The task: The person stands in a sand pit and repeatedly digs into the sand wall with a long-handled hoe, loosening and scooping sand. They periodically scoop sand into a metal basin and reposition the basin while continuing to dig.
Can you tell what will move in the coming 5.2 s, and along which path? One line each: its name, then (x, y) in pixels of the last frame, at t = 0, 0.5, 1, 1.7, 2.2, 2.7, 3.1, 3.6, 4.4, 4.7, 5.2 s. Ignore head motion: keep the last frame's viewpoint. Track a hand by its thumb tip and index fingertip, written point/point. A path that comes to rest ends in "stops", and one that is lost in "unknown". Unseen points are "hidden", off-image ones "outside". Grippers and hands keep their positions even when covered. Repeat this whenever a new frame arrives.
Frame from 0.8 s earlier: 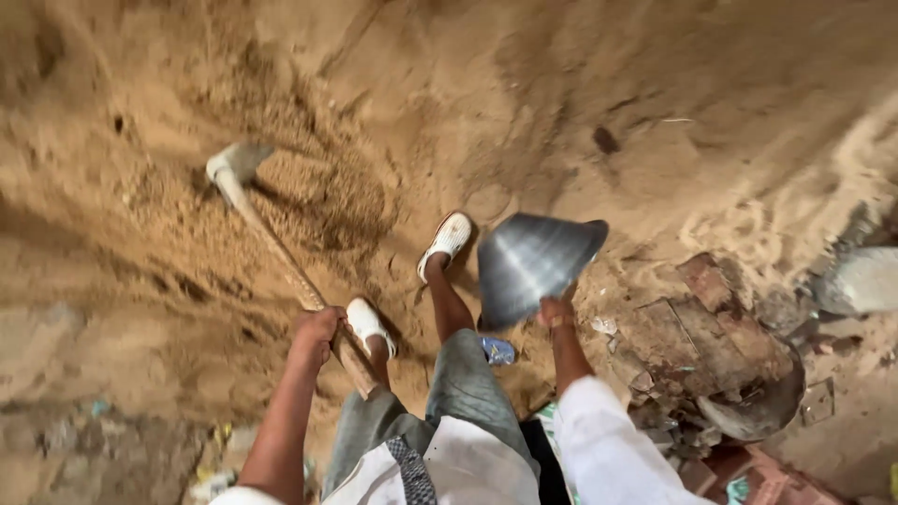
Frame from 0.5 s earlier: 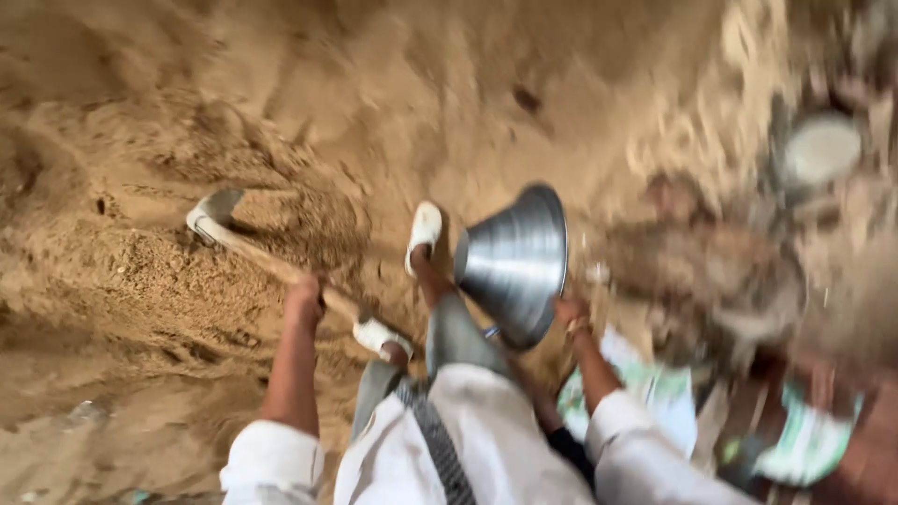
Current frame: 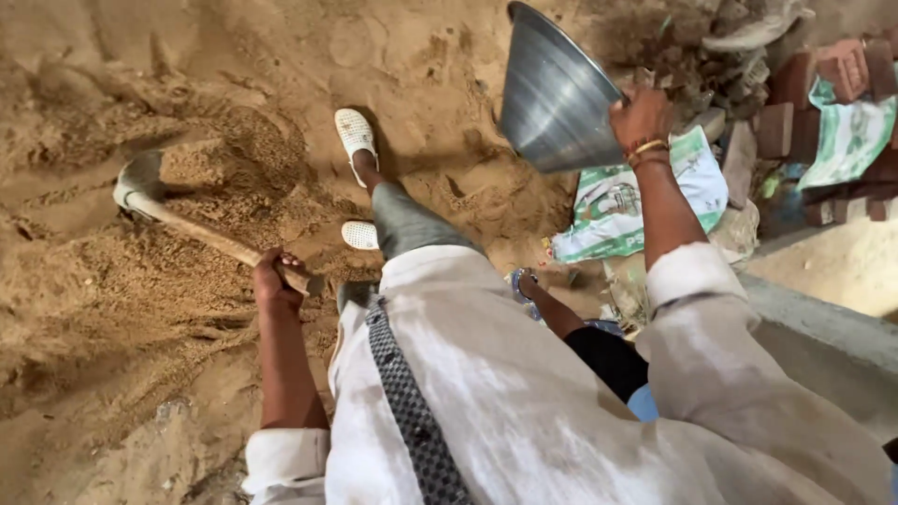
long-handled hoe: (203, 234) (195, 231) (211, 240) (201, 214) (205, 232) (218, 215) (272, 217) (344, 220) (246, 203) (333, 223) (429, 240)
metal basin: (558, 95) (528, 106) (510, 185) stops
left hand: (278, 247)/(278, 249) (263, 236)/(271, 240) (275, 236)/(281, 236) (264, 203)/(277, 202) (264, 226)/(274, 228) (277, 224)/(285, 234) (354, 235)/(360, 237) (413, 238)/(424, 244) (285, 241)/(328, 239) (327, 182)/(345, 190) (402, 208)/(408, 212)
right hand: (614, 102)/(622, 100) (464, 201)/(464, 202) (522, 207)/(520, 209) (545, 229)/(543, 221) (542, 235)/(540, 236) (550, 198)/(548, 197) (585, 145)/(581, 143) (415, 207)/(413, 204) (292, 228)/(305, 237) (417, 297)/(413, 270) (569, 319)/(569, 294)

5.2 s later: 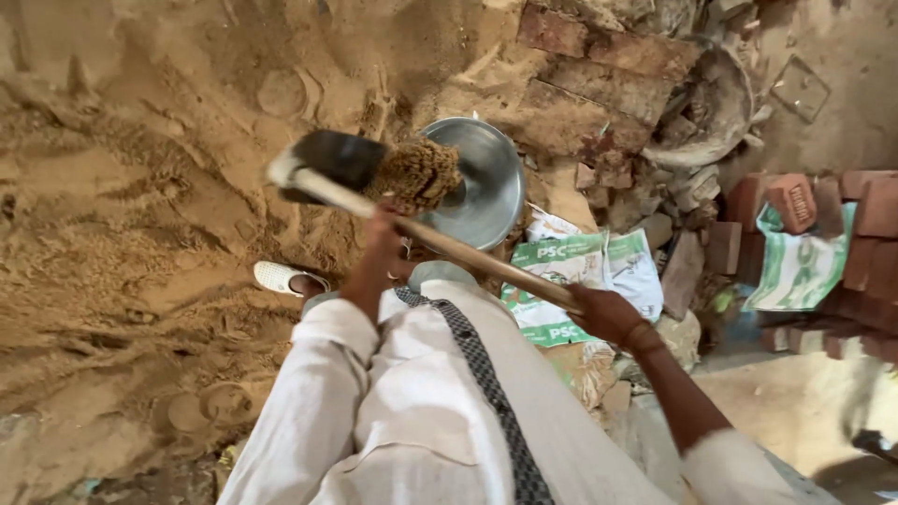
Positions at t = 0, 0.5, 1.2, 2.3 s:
long-handled hoe: (421, 233) (316, 279) (264, 347) outside
left hand: (384, 200)/(390, 205) (269, 247)/(273, 258) (240, 338)/(240, 341) outside
right hand: (566, 314)/(565, 290) (515, 265)/(501, 243) (378, 271)/(357, 253) (335, 210)/(341, 186)

